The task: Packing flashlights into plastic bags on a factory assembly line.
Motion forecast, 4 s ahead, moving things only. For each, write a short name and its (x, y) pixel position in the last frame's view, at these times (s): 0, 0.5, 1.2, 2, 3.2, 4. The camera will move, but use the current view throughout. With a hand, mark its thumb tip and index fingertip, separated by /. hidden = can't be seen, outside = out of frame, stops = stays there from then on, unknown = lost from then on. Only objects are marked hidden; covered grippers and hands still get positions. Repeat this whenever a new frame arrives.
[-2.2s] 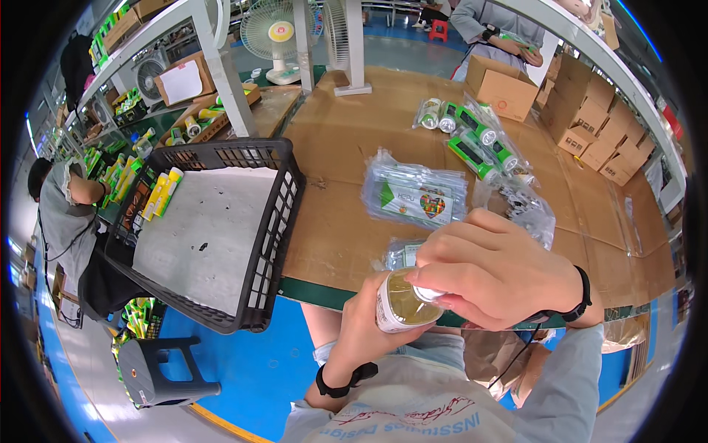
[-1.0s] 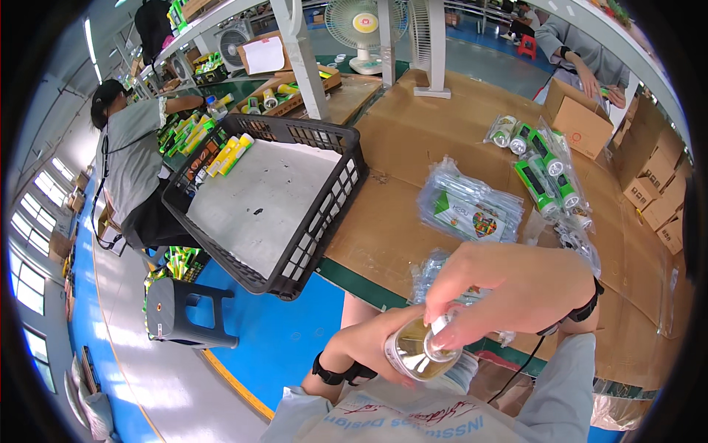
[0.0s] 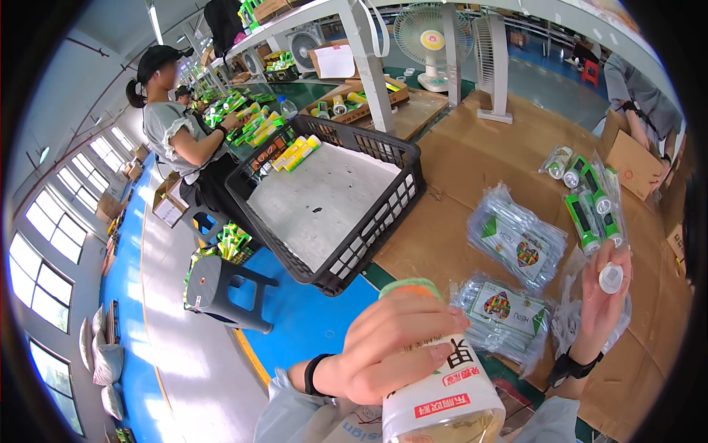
plastic tea bottle with white label: (437, 377) (398, 394) outside outside outside (498, 418)
white bottle cap: (611, 278) (599, 294) (598, 292) (597, 295) (599, 304) (598, 307)
left hand: (456, 370)/(449, 346) (457, 356)/(387, 420) (508, 427)/outside (538, 419)/outside (534, 409)/outside unknown
right hand: (623, 287)/(611, 261) (611, 303)/(600, 279) (607, 304)/(606, 254) (604, 310)/(604, 273) (603, 320)/(603, 287) (603, 324)/(603, 291)

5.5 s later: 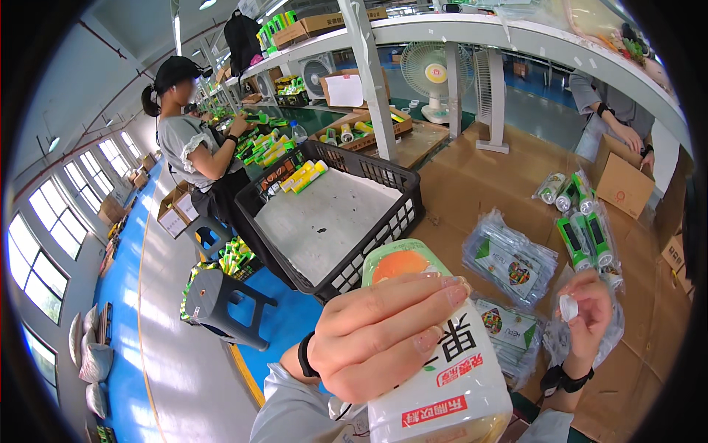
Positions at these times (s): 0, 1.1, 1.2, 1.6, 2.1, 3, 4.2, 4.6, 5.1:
plastic tea bottle with white label: (431, 354) (474, 326) (475, 326) (479, 329) (480, 321) (478, 326) (468, 372) (497, 353) (521, 364)
white bottle cap: hidden (499, 286) (499, 289) (505, 292) (503, 281) (506, 297) (502, 346) (537, 340) (570, 332)
left hand: (445, 336)/(424, 327) (477, 353)/(478, 293) (477, 354)/(480, 294) (473, 357)/(488, 301) (471, 348)/(484, 289) (468, 351)/(485, 293) (448, 389)/(498, 353) (484, 380)/(504, 333) (509, 388)/(524, 344)

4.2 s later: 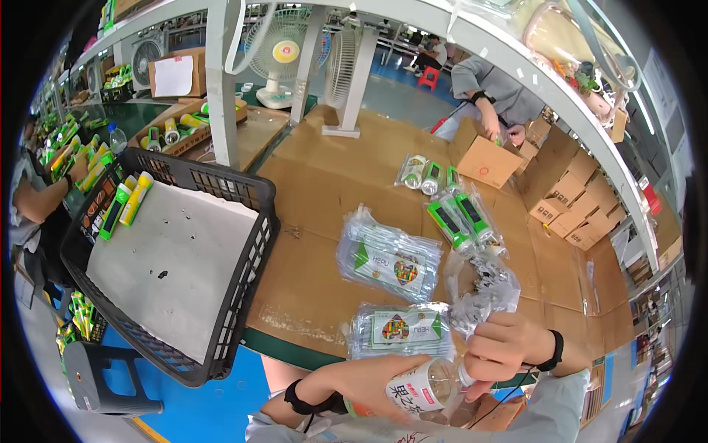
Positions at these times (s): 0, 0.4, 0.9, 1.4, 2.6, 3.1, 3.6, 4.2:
plastic tea bottle with white label: (420, 393) (429, 359) (450, 355) (489, 325) (635, 139) (635, 139) hidden hidden
white bottle cap: (469, 374) (488, 350) (505, 325) (516, 307) hidden (651, 114) hidden hidden
yellow and green flashlight: (115, 212) (115, 212) (115, 212) (115, 212) (115, 212) (115, 212) (115, 212) (123, 197)
left hand: (413, 417)/(436, 363) (432, 388)/(424, 338) (451, 380)/(443, 337) (504, 346)/(504, 290) (373, 337)/(376, 321) (354, 355)/(353, 340) (277, 410)/(278, 381) (125, 225)/(110, 205)
right hand: (457, 389)/(484, 353) (456, 333)/(461, 325) (481, 337)/(483, 335) (468, 353)/(498, 305) unknown

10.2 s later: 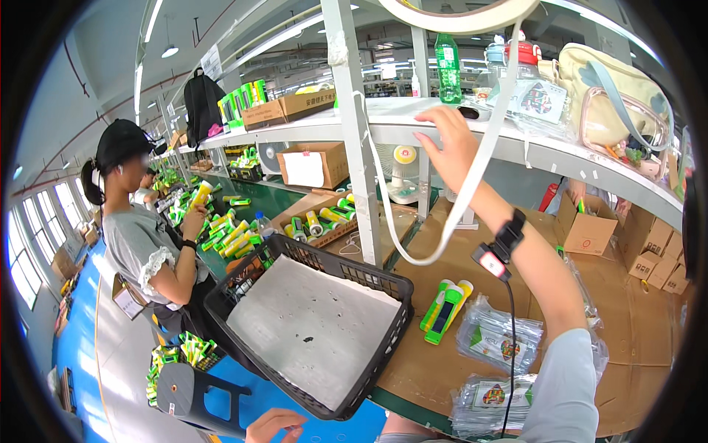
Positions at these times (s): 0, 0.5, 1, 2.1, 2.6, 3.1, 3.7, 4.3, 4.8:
yellow and green flashlight: (444, 315) (444, 315) (444, 315) (451, 377) (464, 396) stops
long white sticker strip: (434, 257) (445, 238) (545, 344) (512, 258) (332, 363) (329, 326) (322, 384) (392, 291) (380, 281)
left hand: (298, 430)/(299, 422) (302, 427)/(306, 419) (411, 425)/(416, 413) (451, 356)/(457, 354) (456, 394)/(452, 375) (455, 390)/(460, 377) (459, 386)/(458, 370) (467, 386)/(454, 368) (455, 382)/(467, 381)
right hand: (422, 135)/(425, 120) (370, 89)/(373, 86) (463, 261)/(471, 265) (499, 383)/(504, 377) (477, 395)/(489, 393) (479, 392)/(489, 392) (487, 387)/(496, 387) (476, 389)/(486, 388) (487, 382)/(488, 387)

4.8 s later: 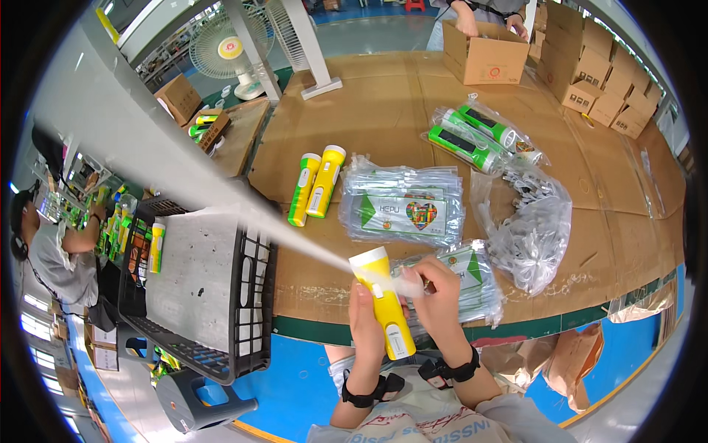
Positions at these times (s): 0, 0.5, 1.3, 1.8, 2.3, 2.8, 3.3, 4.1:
yellow and green flashlight: (383, 301) (381, 298) (393, 268) (379, 248) (331, 244) stops
yellow and green flashlight: (303, 189) (303, 189) (303, 189) (303, 189) (305, 181) (294, 174) (356, 276) (380, 280)
long white sticker strip: (221, 194) (294, 131) (269, 96) (196, 367) (205, 181) (196, 232) (171, 284) (195, 291)
left hand: (357, 284)/(378, 275) (378, 280)/(370, 261) (402, 251)/(379, 224) (386, 236)/(364, 215) (331, 202)/(316, 199) (304, 166)/(287, 173) (340, 252)/(363, 252) (364, 275)/(366, 254)
right hand: (405, 270)/(411, 277) (415, 268)/(419, 266) (438, 253)/(439, 256) (409, 294)/(412, 292) (403, 266)/(411, 263) (424, 261)/(430, 257) (415, 255)/(421, 251) (394, 265)/(401, 262)

